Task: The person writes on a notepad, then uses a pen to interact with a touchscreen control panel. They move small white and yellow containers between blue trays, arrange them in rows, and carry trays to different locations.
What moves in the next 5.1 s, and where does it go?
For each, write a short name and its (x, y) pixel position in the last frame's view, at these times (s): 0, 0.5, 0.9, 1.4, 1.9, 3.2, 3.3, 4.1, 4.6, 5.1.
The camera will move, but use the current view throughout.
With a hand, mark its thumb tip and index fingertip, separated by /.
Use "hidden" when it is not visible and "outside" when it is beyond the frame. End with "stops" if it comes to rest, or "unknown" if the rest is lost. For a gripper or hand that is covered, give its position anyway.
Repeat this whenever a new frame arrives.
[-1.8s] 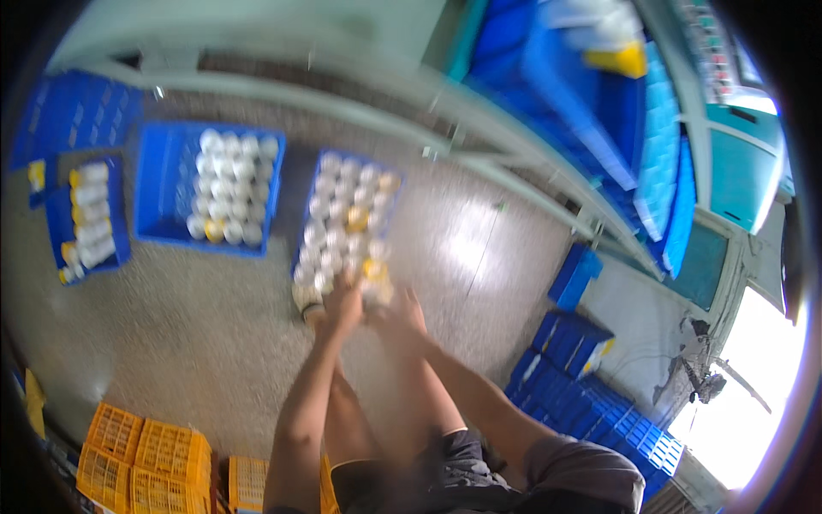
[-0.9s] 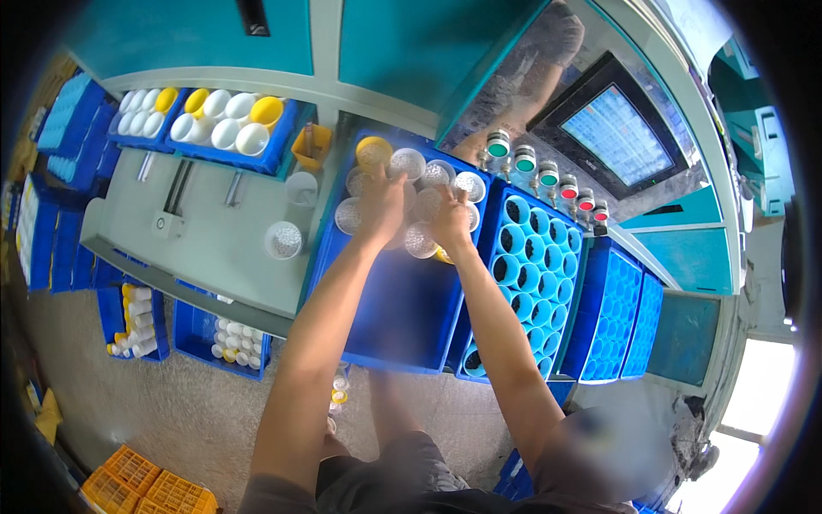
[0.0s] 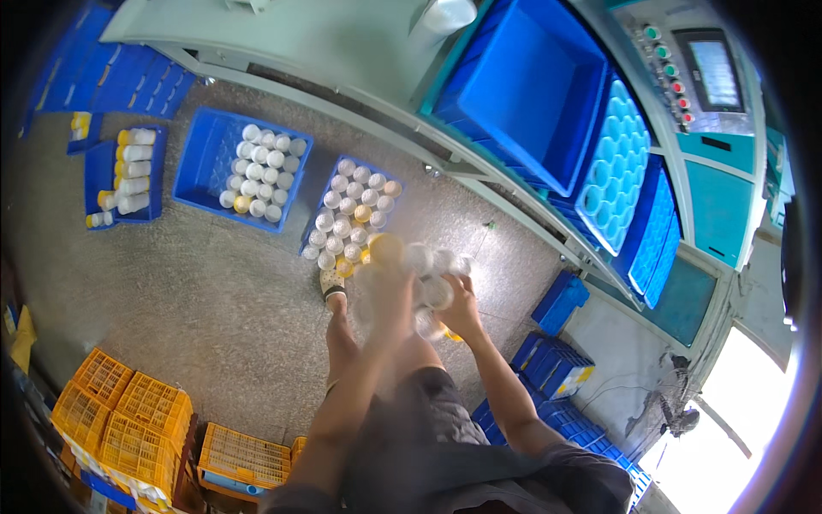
bunch of white and yellow containers: (411, 283) (368, 197) stops
plain blue plastic tray: (527, 90) (527, 90) (527, 90) (527, 90) (527, 90) (527, 90) (527, 90) (527, 90) (538, 65) (420, 397)
blue tray of dark hollow tubes: (611, 167) (611, 167) (611, 167) (611, 167) (611, 167) (467, 331) (462, 326) (437, 261) stops
left hand: (405, 285)/(411, 269) (352, 203)/(364, 187) (349, 204)/(359, 183) (430, 298)/(422, 283) (576, 214)/(563, 210) (455, 375)/(451, 375) (449, 369)/(446, 370) (438, 316)/(427, 313) (457, 403)/(452, 400) (449, 417)/(451, 414)
right hand: (436, 310)/(441, 271) (378, 217)/(385, 195) (381, 225)/(390, 200) (467, 309)/(468, 307) (563, 290)/(559, 286) (505, 312)/(500, 297) (498, 308)/(493, 294) (499, 272)/(497, 264) (522, 97)/(528, 70) (451, 388)/(447, 383)

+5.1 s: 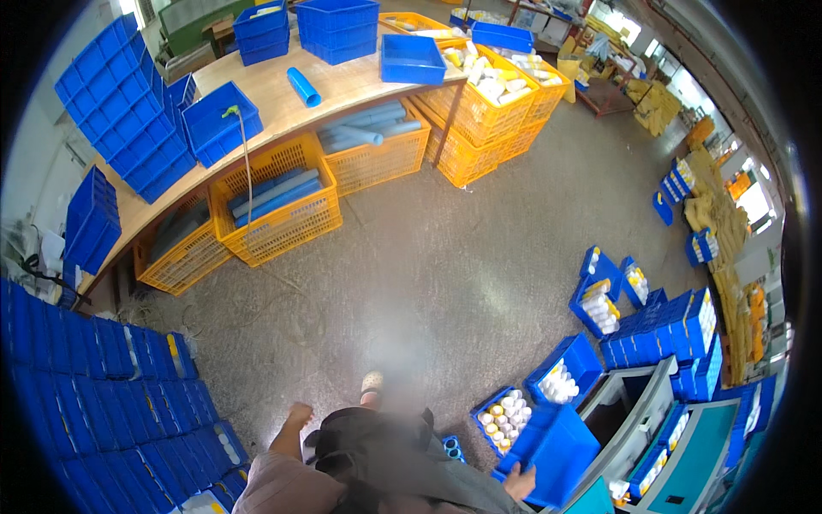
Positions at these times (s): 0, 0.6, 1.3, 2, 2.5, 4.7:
plain blue plastic tray: (550, 452) (387, 145) (349, 66) stops
blue tray of light blue cups: (709, 368) (709, 368) (709, 368) (709, 368) (709, 368) (715, 348)
left hand: (311, 408)/(312, 413) (317, 331)/(320, 333) (354, 189)/(352, 197) (477, 158)/(473, 163) (556, 150)/(553, 152) (708, 319)/(707, 325)
right hand: (517, 469)/(531, 467) (424, 175)/(419, 173) (454, 196)/(453, 199) (540, 227)/(536, 234) (594, 232)/(589, 236) (659, 210)/(655, 210)

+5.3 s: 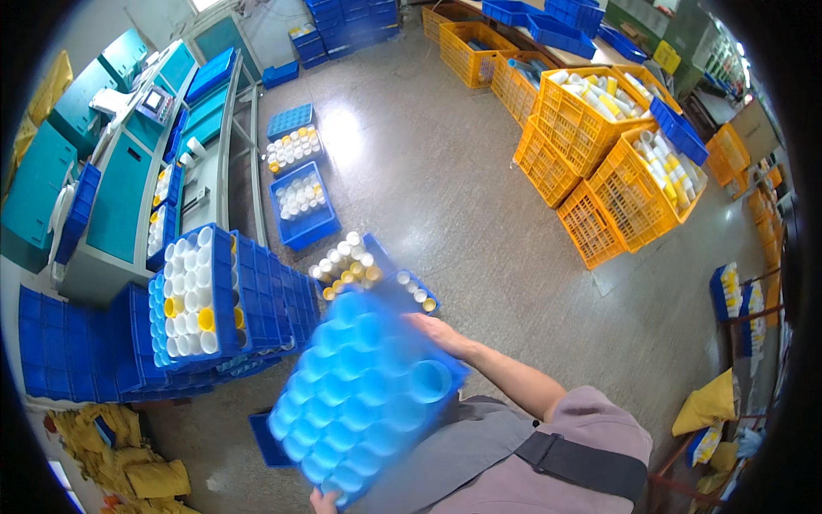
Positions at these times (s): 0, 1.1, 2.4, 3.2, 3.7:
blue tray of light blue cups: (362, 396) (405, 49) (214, 96) (206, 99) hidden
left hand: (335, 483)/(328, 469) (366, 76)/(368, 78) (346, 94)/(349, 101) (297, 124)/(298, 127) (334, 58)/(335, 62)
right hand: (413, 325)/(403, 319) (481, 65)/(475, 80) (231, 85)/(235, 92) (383, 47)/(386, 50) (426, 74)/(426, 77)

